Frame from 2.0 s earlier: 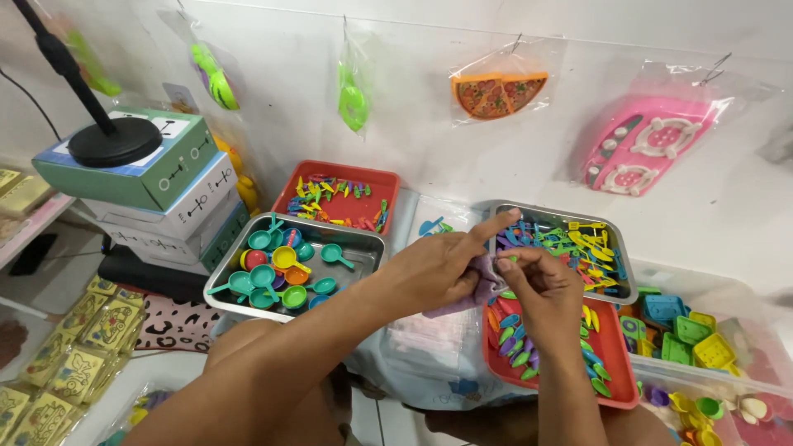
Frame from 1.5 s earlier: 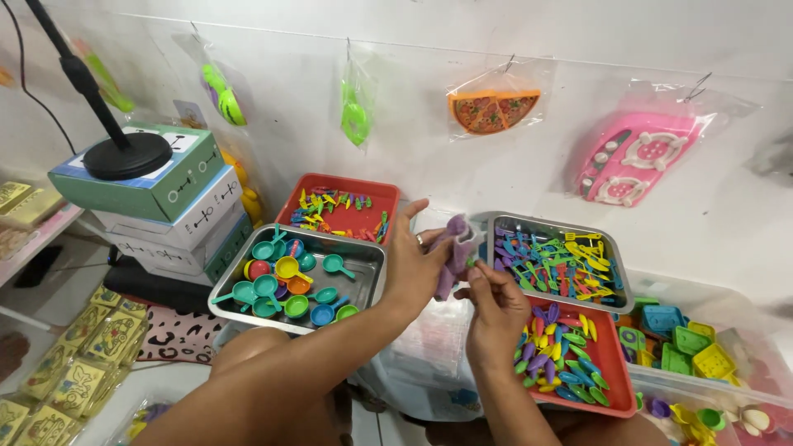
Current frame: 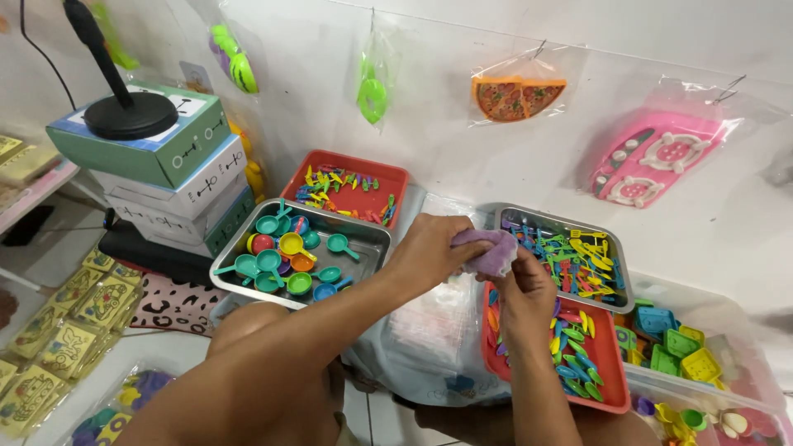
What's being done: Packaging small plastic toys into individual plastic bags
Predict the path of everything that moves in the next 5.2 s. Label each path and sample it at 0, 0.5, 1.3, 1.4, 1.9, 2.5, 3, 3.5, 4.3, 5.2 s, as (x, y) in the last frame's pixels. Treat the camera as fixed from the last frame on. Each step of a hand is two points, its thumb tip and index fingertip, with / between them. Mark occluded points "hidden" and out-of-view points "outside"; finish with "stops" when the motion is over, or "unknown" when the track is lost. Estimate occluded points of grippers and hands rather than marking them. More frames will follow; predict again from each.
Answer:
purple cloth: (488, 251) (432, 183) (436, 227) (432, 230) (438, 250) (454, 249) (449, 259) (448, 227) (499, 195) (497, 223)
green toy pan: hidden (494, 253) hidden hidden hidden hidden hidden hidden (432, 228) (437, 236)
left hand: (482, 249)/(472, 249) (428, 187)/(431, 193) (453, 201)/(444, 225) (444, 195)/(434, 229) (446, 194)/(449, 217) (445, 213)/(449, 226) (445, 242)/(456, 219) (449, 219)/(458, 196) (436, 238)/(437, 214) (428, 270)/(433, 282)
right hand: (495, 258)/(496, 246) (507, 254)/(509, 236) (446, 215)/(457, 203) (478, 204)/(512, 193) (448, 234)/(454, 223) (482, 221)/(479, 219) (452, 244)/(485, 200) (447, 252)/(446, 239) (515, 177)/(517, 180) (454, 270)/(454, 262)

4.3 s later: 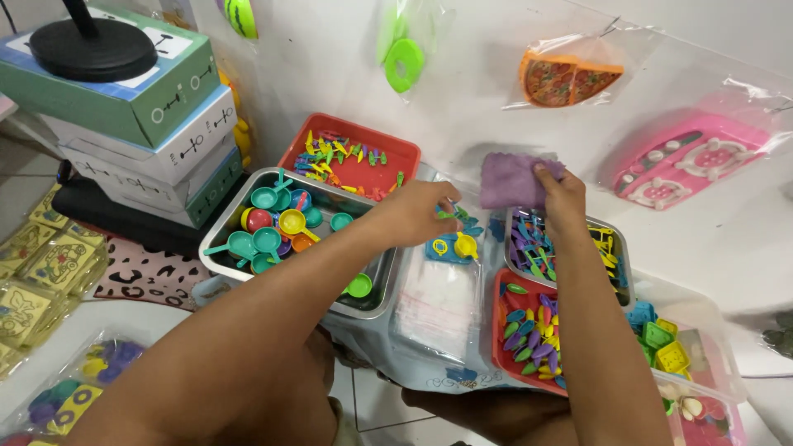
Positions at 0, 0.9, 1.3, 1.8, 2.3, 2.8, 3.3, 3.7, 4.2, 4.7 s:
purple cloth: (515, 181) (510, 212) stops
clear plastic bag: hidden hidden hidden hidden hidden (440, 295) (438, 295) (447, 286) (453, 269) (477, 213)
left hand: (456, 227)/(456, 200) (433, 255)/(438, 268) (420, 268)/(420, 275) (416, 276)/(418, 286) (423, 273)/(427, 278) (421, 270)/(425, 273) (421, 275)/(447, 268) (404, 296)/(460, 254) (443, 281)/(444, 274) (479, 212)/(483, 203)
right hand: (534, 164)/(535, 167) (464, 259)/(465, 250) (457, 303)/(454, 298) (456, 376)/(488, 384) (472, 390)/(453, 392) (455, 317)/(452, 292) (453, 305)/(450, 298) (464, 288)/(463, 281) (452, 263)/(454, 246) (517, 222)/(489, 218)

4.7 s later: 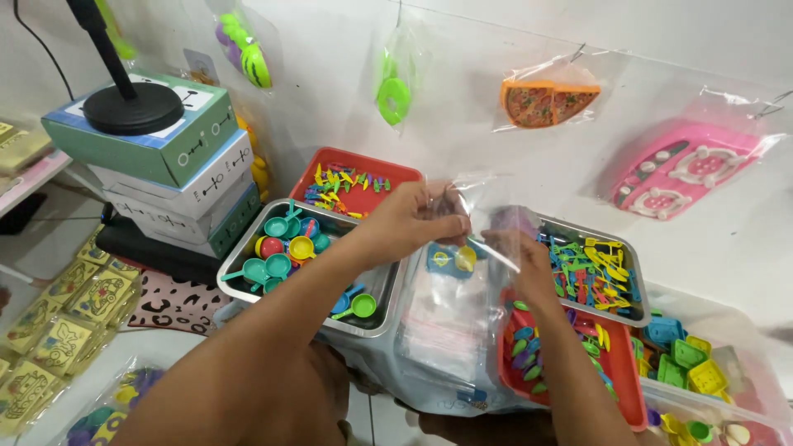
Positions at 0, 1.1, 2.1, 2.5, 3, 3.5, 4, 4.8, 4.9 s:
blue toy stove: (449, 260) (449, 260) (449, 260) (442, 265) (472, 261) (544, 256) (538, 267) (598, 269) (595, 269)
clear plastic bag: (468, 229) (523, 250) (451, 221) (426, 233) (426, 232) (467, 247) (478, 271) (490, 299) (490, 300)
left hand: (466, 227)/(470, 219) (515, 265)/(513, 251) (441, 182)/(443, 185) (431, 187)/(438, 191) (428, 191)/(432, 192) (475, 224)/(466, 249) (494, 271)/(500, 246) (514, 291)/(521, 273) (515, 301)/(523, 280)
right hand: (511, 236)/(486, 235) (523, 269)/(533, 256) (417, 259)/(478, 236) (433, 278)/(473, 233) (476, 292)/(496, 227) (522, 289)/(578, 236) (500, 303)/(568, 236) (599, 279)/(617, 262) (597, 282)/(615, 264)

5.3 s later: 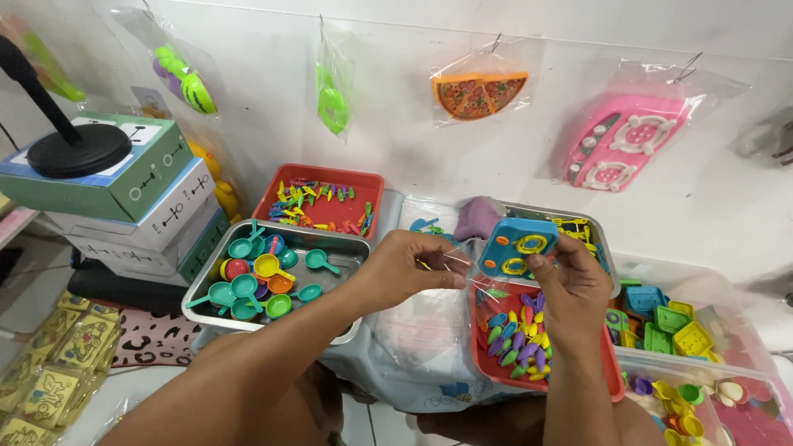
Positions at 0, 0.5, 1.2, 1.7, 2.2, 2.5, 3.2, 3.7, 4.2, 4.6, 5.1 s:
blue toy stove: (518, 250) (503, 253) (502, 259) (499, 262) (480, 277) (481, 271) (482, 271) (478, 275) (485, 265) (476, 246) (466, 246)
clear plastic bag: (452, 291) (455, 284) (455, 286) (455, 289) (468, 282) (477, 262) (482, 254) (481, 253) (490, 245) (484, 220) (476, 216)
left hand: (465, 286)/(467, 263) (463, 283)/(463, 260) (463, 264)/(467, 256) (468, 268)/(472, 260) (472, 278)/(466, 280) (469, 263)/(479, 254) (467, 255)/(476, 242) (468, 250)/(472, 240) (477, 249)/(479, 233) (461, 233)/(461, 218) (453, 234)/(447, 203)
right hand: (535, 256)/(545, 238) (519, 253)/(531, 227) (521, 255)/(528, 233) (514, 256)/(519, 234) (492, 273)/(490, 255) (481, 278)/(490, 252) (512, 263)/(511, 256) (492, 271)/(496, 253) (508, 260)/(508, 248) (497, 238)/(498, 219) (493, 237)/(494, 221)

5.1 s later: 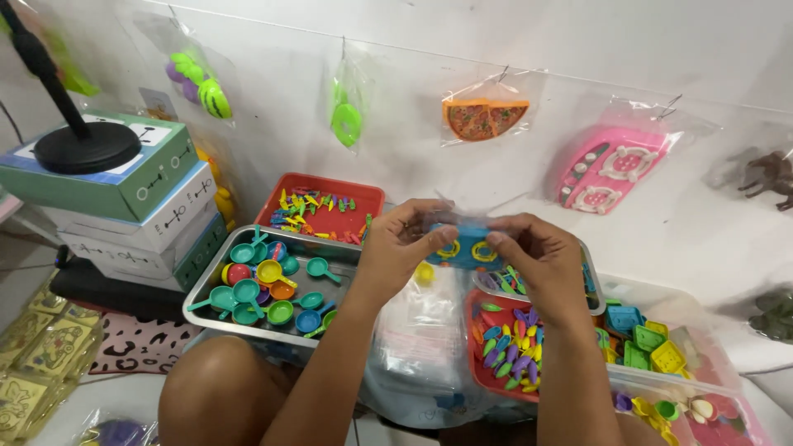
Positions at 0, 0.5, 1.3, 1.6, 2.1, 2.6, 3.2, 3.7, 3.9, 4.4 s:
blue toy stove: (466, 247) (464, 232) (450, 262) (450, 263) (454, 266) (454, 264) (455, 263) (459, 273) (452, 274) (434, 287)
clear plastic bag: (476, 219) (476, 198) (468, 230) (472, 230) (466, 236) (466, 235) (475, 227) (486, 226) (473, 233) (461, 233)
left hand: (455, 234)/(449, 207) (460, 206)/(461, 194) (450, 234)/(449, 215) (447, 236)/(447, 233) (457, 245)/(457, 235) (452, 245)/(452, 232) (456, 292)/(456, 254) (464, 265)/(469, 251) (459, 258)/(465, 245) (452, 247)/(459, 239)
right hand: (490, 239)/(492, 225) (499, 213)/(497, 208) (471, 248)/(471, 238) (472, 250)/(473, 239) (477, 254)/(478, 248) (477, 259)/(479, 243) (495, 247)/(493, 249) (498, 245)/(494, 247) (477, 261)/(479, 260) (471, 265)/(469, 248)

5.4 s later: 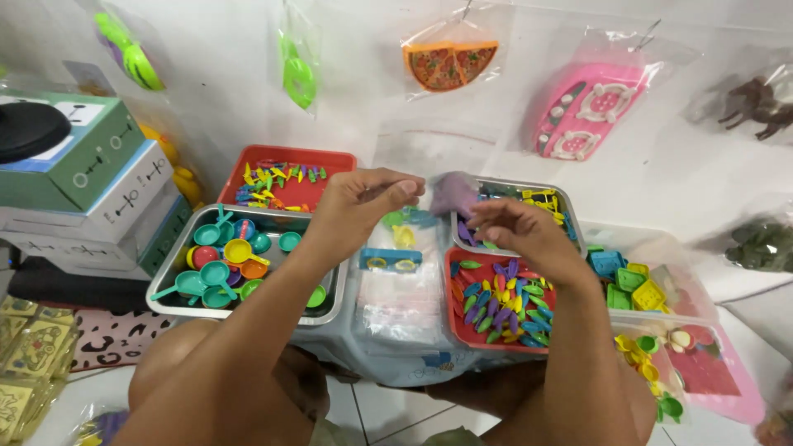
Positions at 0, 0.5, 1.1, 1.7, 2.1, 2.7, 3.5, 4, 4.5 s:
blue toy stove: (390, 260) (384, 250) (382, 239) (346, 235) (339, 227) (339, 220) (344, 222) (348, 244) hidden
clear plastic bag: (415, 195) (407, 185) (383, 163) (350, 157) (350, 153) (353, 150) (360, 154) (358, 169) (374, 178)
blue toy utensil set: (418, 217) (418, 217) (418, 217) (418, 217) (402, 212) (385, 206) (384, 213) (383, 196) (400, 196)
left hand: (418, 188)/(425, 180) (400, 185)/(407, 178) (379, 162)/(385, 157) (352, 145)/(359, 142) (347, 140)/(352, 137) (347, 140)/(352, 139) (356, 142)/(360, 138) (360, 145)/(364, 139) (390, 173)/(392, 162)
right hand: (485, 236)/(473, 210) (513, 256)/(510, 232) (505, 253)/(502, 236) (411, 198)/(408, 191) (405, 195)/(408, 188) (401, 208)/(407, 204) (427, 195)/(418, 184) (458, 196)/(478, 133) (460, 194)/(474, 177)

